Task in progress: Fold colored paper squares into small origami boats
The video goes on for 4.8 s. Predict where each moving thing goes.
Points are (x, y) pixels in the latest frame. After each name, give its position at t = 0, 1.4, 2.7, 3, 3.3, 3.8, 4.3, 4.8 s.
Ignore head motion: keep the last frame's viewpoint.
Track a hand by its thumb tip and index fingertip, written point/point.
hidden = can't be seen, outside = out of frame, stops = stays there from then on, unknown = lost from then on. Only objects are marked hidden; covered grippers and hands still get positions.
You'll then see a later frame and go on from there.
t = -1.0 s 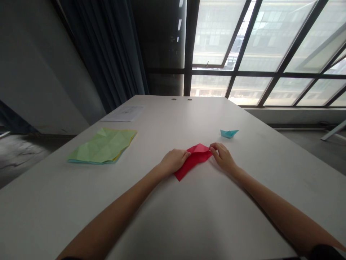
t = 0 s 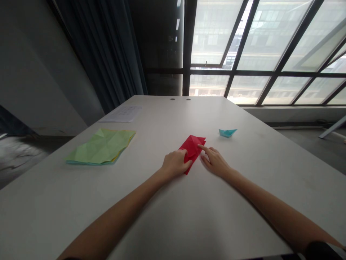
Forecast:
red origami paper square: (192, 150) (193, 147) (194, 161) (194, 162) (193, 162) (192, 162) stops
left hand: (191, 161)/(187, 158) (180, 147)/(181, 143) (192, 163)/(193, 153) (191, 165)/(191, 154) (193, 167)/(191, 154) (193, 169)/(191, 154) (189, 172)/(181, 151) (184, 176)/(177, 149)
right hand: (203, 156)/(198, 146) (211, 145)/(210, 140) (215, 152)/(207, 154) (208, 154)/(204, 154) (203, 160)/(198, 156) (197, 166)/(193, 154) (199, 170)/(197, 152) (200, 170)/(197, 151)

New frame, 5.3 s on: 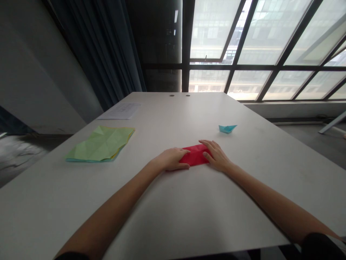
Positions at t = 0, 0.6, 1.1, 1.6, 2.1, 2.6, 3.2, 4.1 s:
left hand: (190, 168)/(191, 153) (186, 167)/(187, 156) (178, 136)/(179, 138) (172, 141)/(172, 140) (168, 149)/(169, 149) (165, 147)/(168, 149) (183, 156)/(185, 156) unknown
right hand: (203, 153)/(199, 142) (208, 146)/(204, 141) (207, 146)/(207, 137) (210, 148)/(212, 149) (215, 147)/(213, 147) (218, 148)/(213, 149) (206, 154)/(200, 153) (198, 170)/(193, 149)

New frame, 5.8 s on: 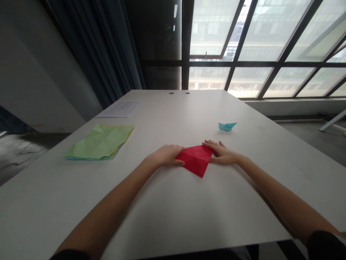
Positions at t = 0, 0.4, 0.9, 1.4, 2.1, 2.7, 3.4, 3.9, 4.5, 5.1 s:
red origami paper square: (195, 158) (196, 163) (187, 148) (190, 148) (191, 155) (191, 158) (186, 153) (184, 155) (187, 152) (187, 158)
left hand: (185, 165)/(187, 152) (192, 161)/(190, 152) (171, 127)/(173, 132) (169, 140)/(167, 136) (170, 149)/(171, 147) (164, 148)/(169, 150) (190, 159)/(185, 146) (182, 148)/(177, 146) (182, 148)/(182, 142) (176, 149)/(181, 149)
right hand: (208, 159)/(203, 143) (204, 148)/(205, 151) (206, 144)/(210, 131) (209, 143)/(208, 135) (210, 150)/(207, 137) (216, 152)/(206, 151) (198, 162)/(192, 152) (199, 159)/(197, 158) (202, 154)/(200, 142) (207, 151)/(202, 152)

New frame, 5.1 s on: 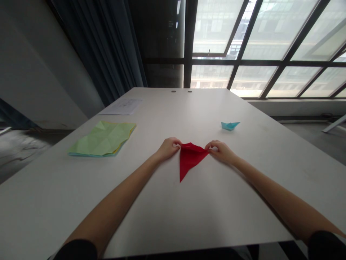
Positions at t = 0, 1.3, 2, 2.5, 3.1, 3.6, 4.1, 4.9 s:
red origami paper square: (190, 156) (193, 156) (189, 156) (188, 155) (197, 141) (191, 146) (189, 145) (189, 143)
left hand: (179, 147)/(184, 148) (198, 165)/(192, 146) (180, 177)/(186, 146) (182, 171)/(184, 140) (199, 151)/(192, 141) (198, 158)/(198, 157) (171, 126)/(170, 127) (176, 136)/(166, 123)
right hand: (211, 150)/(206, 151) (203, 160)/(197, 146) (206, 156)/(200, 145) (207, 153)/(202, 153) (207, 147)/(203, 144) (201, 156)/(198, 147) (212, 150)/(206, 143) (210, 144)/(207, 140)

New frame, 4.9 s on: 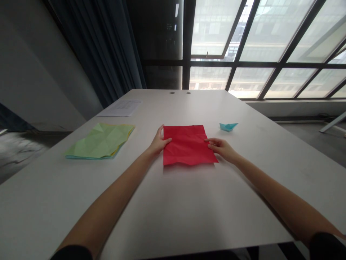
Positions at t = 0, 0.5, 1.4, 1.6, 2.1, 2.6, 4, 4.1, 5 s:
red origami paper square: (188, 145) (191, 144) (193, 149) (193, 152) (193, 153) (195, 149) (196, 149) (197, 151) (202, 151)
left hand: (174, 138)/(164, 126) (180, 145)/(181, 139) (181, 140)/(181, 134) (182, 140)/(182, 134) (185, 143)/(186, 136) (188, 144)/(188, 137) (194, 151)/(197, 148) (195, 152)/(199, 149) (197, 151)/(204, 144)
right hand: (208, 146)/(205, 142) (211, 142)/(208, 138) (211, 141)/(208, 137) (209, 143)/(207, 139) (205, 148)/(204, 144) (211, 144)/(208, 144) (207, 150)/(205, 149) (206, 151)/(204, 150) (205, 146)/(203, 145)

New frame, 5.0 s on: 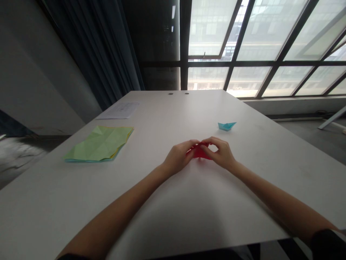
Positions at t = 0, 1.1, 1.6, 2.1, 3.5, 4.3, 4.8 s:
red origami paper square: (200, 151) (192, 141) (191, 143) (191, 146) (195, 142) (197, 145) (194, 137)
left hand: (194, 151)/(201, 144) (183, 144)/(189, 136) (185, 143)/(189, 133) (188, 140)/(188, 144) (187, 145)/(190, 146) (192, 147)/(194, 145) (198, 154)/(195, 142)
right hand: (202, 147)/(200, 145) (203, 140)/(200, 139) (200, 141)/(196, 135) (203, 138)/(197, 138) (201, 140)/(203, 132) (201, 140)/(203, 134) (197, 146)/(200, 137)

